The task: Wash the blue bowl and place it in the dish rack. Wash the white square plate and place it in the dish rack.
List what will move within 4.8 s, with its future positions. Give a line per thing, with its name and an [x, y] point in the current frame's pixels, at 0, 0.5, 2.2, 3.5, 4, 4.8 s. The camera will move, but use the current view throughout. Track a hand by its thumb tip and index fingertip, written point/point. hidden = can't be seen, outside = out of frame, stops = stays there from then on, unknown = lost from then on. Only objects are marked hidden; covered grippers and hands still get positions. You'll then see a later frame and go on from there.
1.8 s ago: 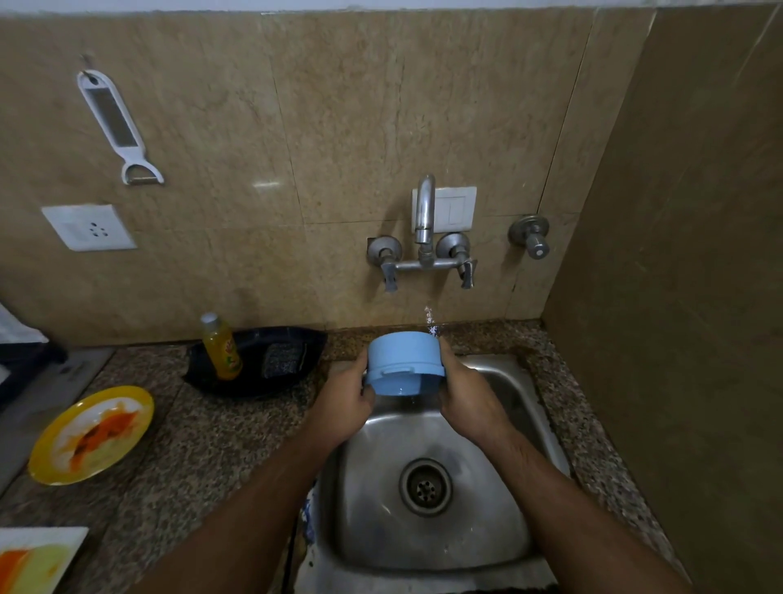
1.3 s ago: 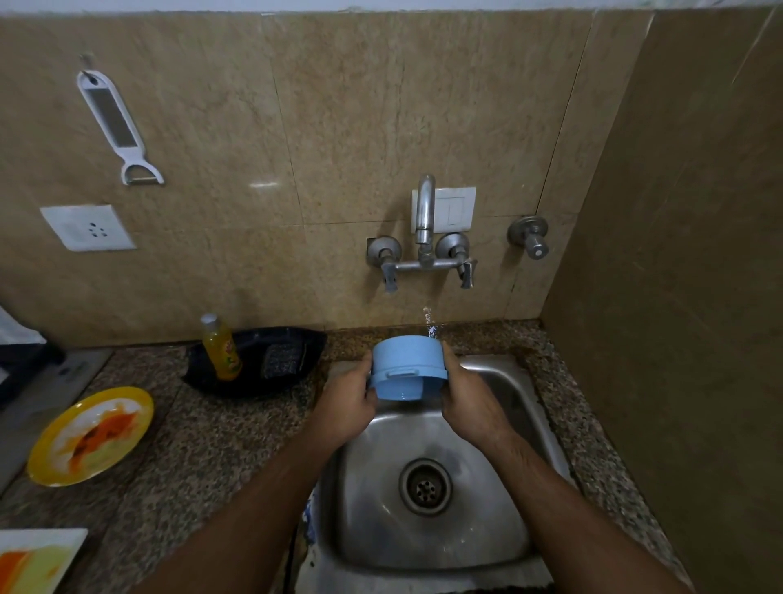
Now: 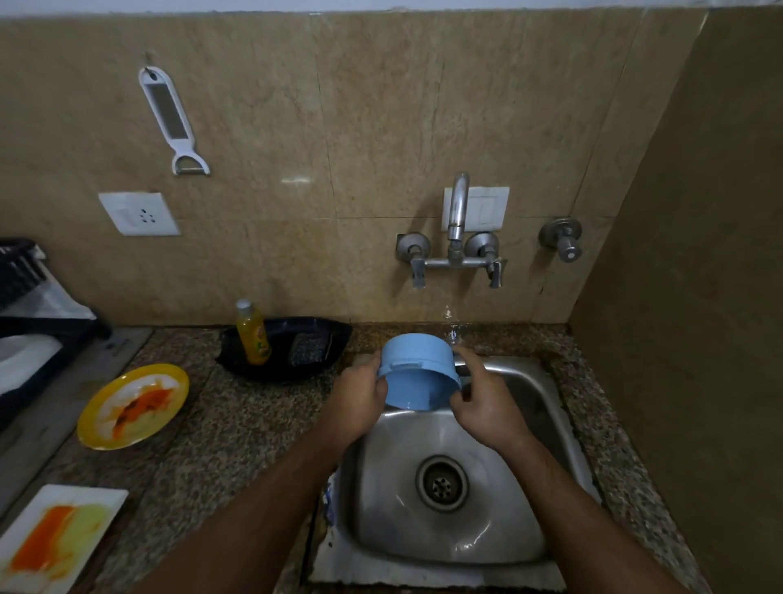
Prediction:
blue plastic bowl: [418, 371] [265, 373] outside outside outside hidden
white square plate: [57, 540] [57, 540] [57, 540] [87, 536] [233, 457] [424, 362]
left hand: [382, 372]/[383, 346] [237, 362]/[243, 348] outside outside [171, 457]/[176, 459] [389, 339]/[398, 336]
right hand: [451, 390]/[446, 344] [265, 356]/[258, 349] outside [108, 494]/[123, 491] [274, 438]/[269, 446] [482, 270]/[493, 270]

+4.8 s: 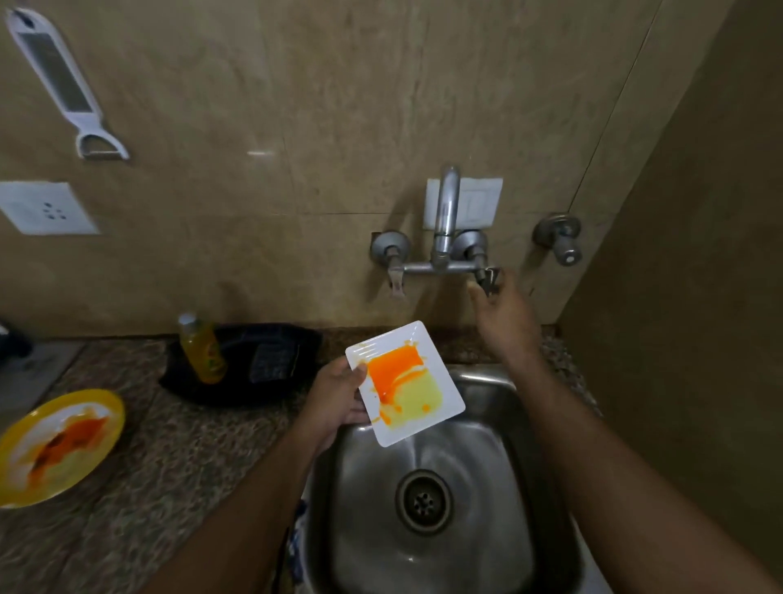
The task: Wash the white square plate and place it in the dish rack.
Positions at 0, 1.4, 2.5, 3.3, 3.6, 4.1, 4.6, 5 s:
white square plate: [405, 383] [448, 386] [444, 357] [447, 352] [449, 383] [451, 395] [447, 383] [449, 384]
left hand: [363, 363]/[374, 358] [411, 361]/[427, 361] [405, 335]/[412, 335] [408, 327]/[409, 325] [413, 347]/[416, 344] [417, 360]/[426, 365] [410, 354]/[426, 362] [411, 349]/[428, 355]
right hand: [472, 281]/[484, 280] [427, 405]/[424, 361] [423, 418]/[418, 362] [486, 400]/[476, 365] [431, 398]/[438, 356] [424, 393]/[419, 351] [417, 400]/[415, 351] [421, 394]/[419, 347]

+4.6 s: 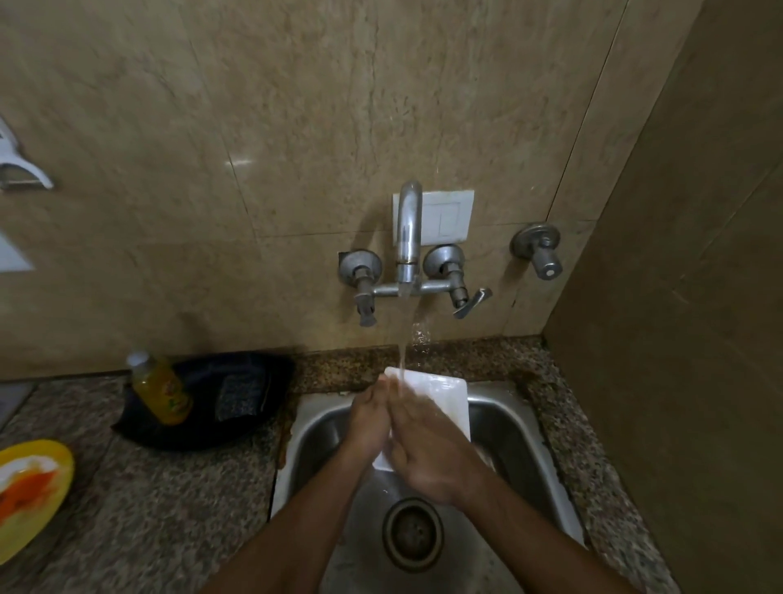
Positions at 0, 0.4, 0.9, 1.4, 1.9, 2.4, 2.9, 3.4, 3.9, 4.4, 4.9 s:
white square plate: [423, 420] [426, 421] [423, 419] [414, 427] [403, 427] [392, 419] [382, 420] [376, 415] [380, 403] [392, 397] [406, 384]
left hand: [385, 384]/[403, 392] [386, 378]/[405, 384] [386, 375]/[405, 392] [380, 380]/[400, 392] [367, 379]/[384, 399] [354, 374]/[371, 394] [348, 375]/[363, 403] [344, 368]/[358, 399] [341, 365]/[358, 387] [350, 357]/[370, 372] [364, 344]/[380, 352]
right hand: [393, 438]/[389, 382] [398, 431]/[394, 377] [396, 442]/[389, 380] [394, 441]/[385, 383] [390, 439]/[386, 384] [388, 437]/[391, 382] [388, 435]/[399, 383] [391, 434]/[402, 382] [380, 463]/[376, 403] [395, 475]/[384, 406] [416, 463]/[403, 395]

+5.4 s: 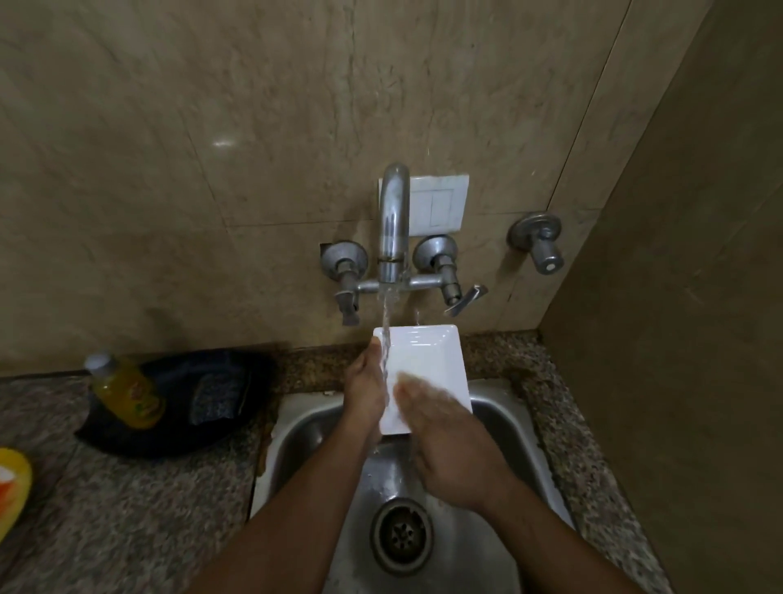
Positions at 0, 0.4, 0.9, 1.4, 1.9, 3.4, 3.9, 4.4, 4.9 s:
white square plate: [422, 378] [427, 381] [423, 393] [412, 416] [406, 412] [392, 406] [379, 414] [386, 429] [348, 418]
left hand: [376, 341]/[390, 348] [382, 342]/[396, 351] [379, 351]/[394, 362] [368, 371]/[389, 385] [363, 364]/[383, 375] [369, 396]/[377, 387] [370, 410]/[375, 393] [358, 435]/[365, 416] [310, 412]/[327, 401]
right hand: [409, 448]/[392, 384] [413, 461]/[385, 404] [400, 470]/[382, 394] [393, 448]/[377, 382] [395, 438]/[386, 375] [377, 429]/[384, 374] [378, 372]/[383, 335] [403, 409]/[404, 383] [387, 400]/[370, 378]

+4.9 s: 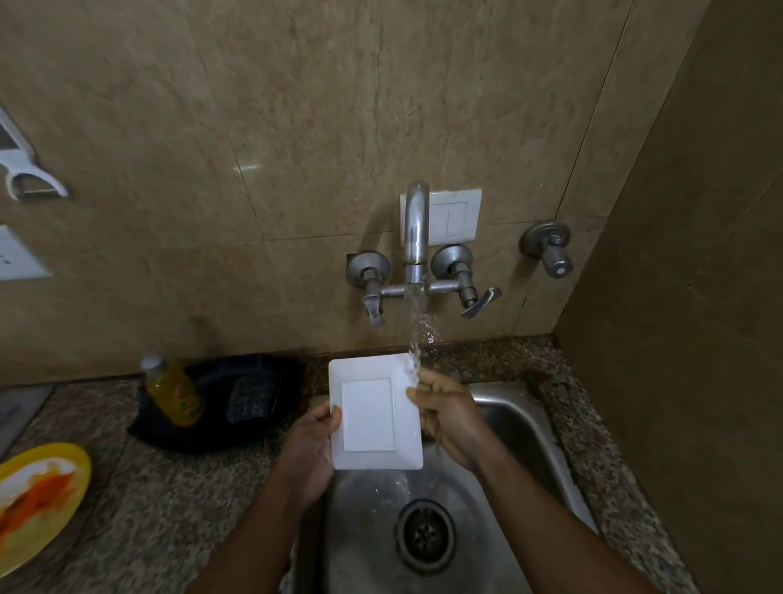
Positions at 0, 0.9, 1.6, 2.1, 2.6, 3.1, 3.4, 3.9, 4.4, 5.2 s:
white square plate: [374, 413] [438, 376] [409, 401] [411, 412] [419, 410] [421, 409] [407, 409] [400, 418] [390, 407] [380, 446]
left hand: [339, 408]/[354, 398] [404, 370]/[416, 362] [367, 393]/[394, 410] [385, 416]/[395, 409] [384, 395]/[383, 374] [388, 385]/[388, 366] [374, 382]/[382, 367] [366, 416]/[375, 389] [344, 405]/[341, 397] [340, 444]/[320, 452]
right hand: [410, 395]/[394, 375] [474, 372]/[458, 358] [442, 389]/[432, 376] [456, 389]/[425, 396] [459, 361]/[459, 345] [467, 301]/[465, 303] [469, 328]/[475, 299] [440, 416]/[439, 404] [434, 408]/[437, 382] [420, 438]/[419, 424]

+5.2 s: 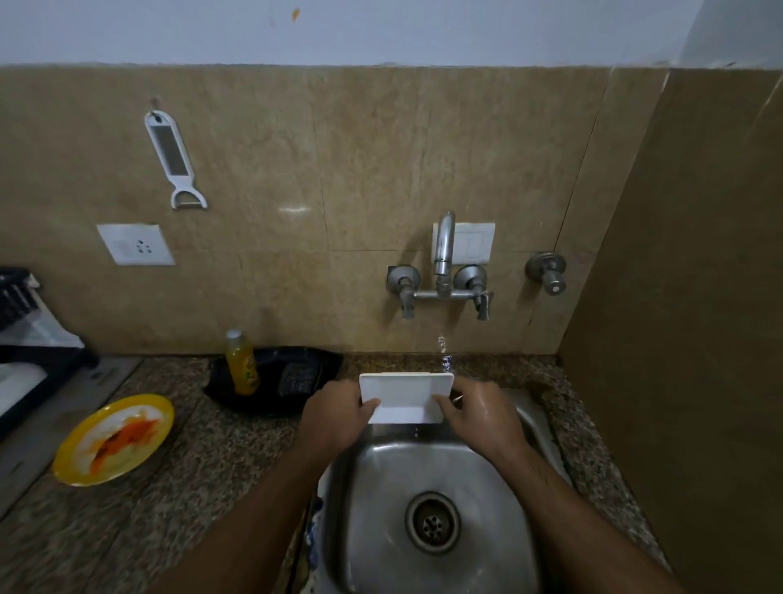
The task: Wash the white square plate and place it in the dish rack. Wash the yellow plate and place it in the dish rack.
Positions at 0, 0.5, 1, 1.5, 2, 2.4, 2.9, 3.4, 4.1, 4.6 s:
white square plate: [406, 398] [399, 408] [301, 434] outside outside outside outside outside outside outside
left hand: [377, 394]/[360, 402] [364, 404]/[346, 419] [262, 438]/[251, 451] outside outside outside outside outside outside [63, 466]/[59, 480]
right hand: [437, 392]/[437, 385] [428, 402]/[443, 415] [334, 429]/[343, 425] [17, 386]/[16, 370] outside outside outside outside [103, 395]/[127, 396] [165, 433]/[173, 433]

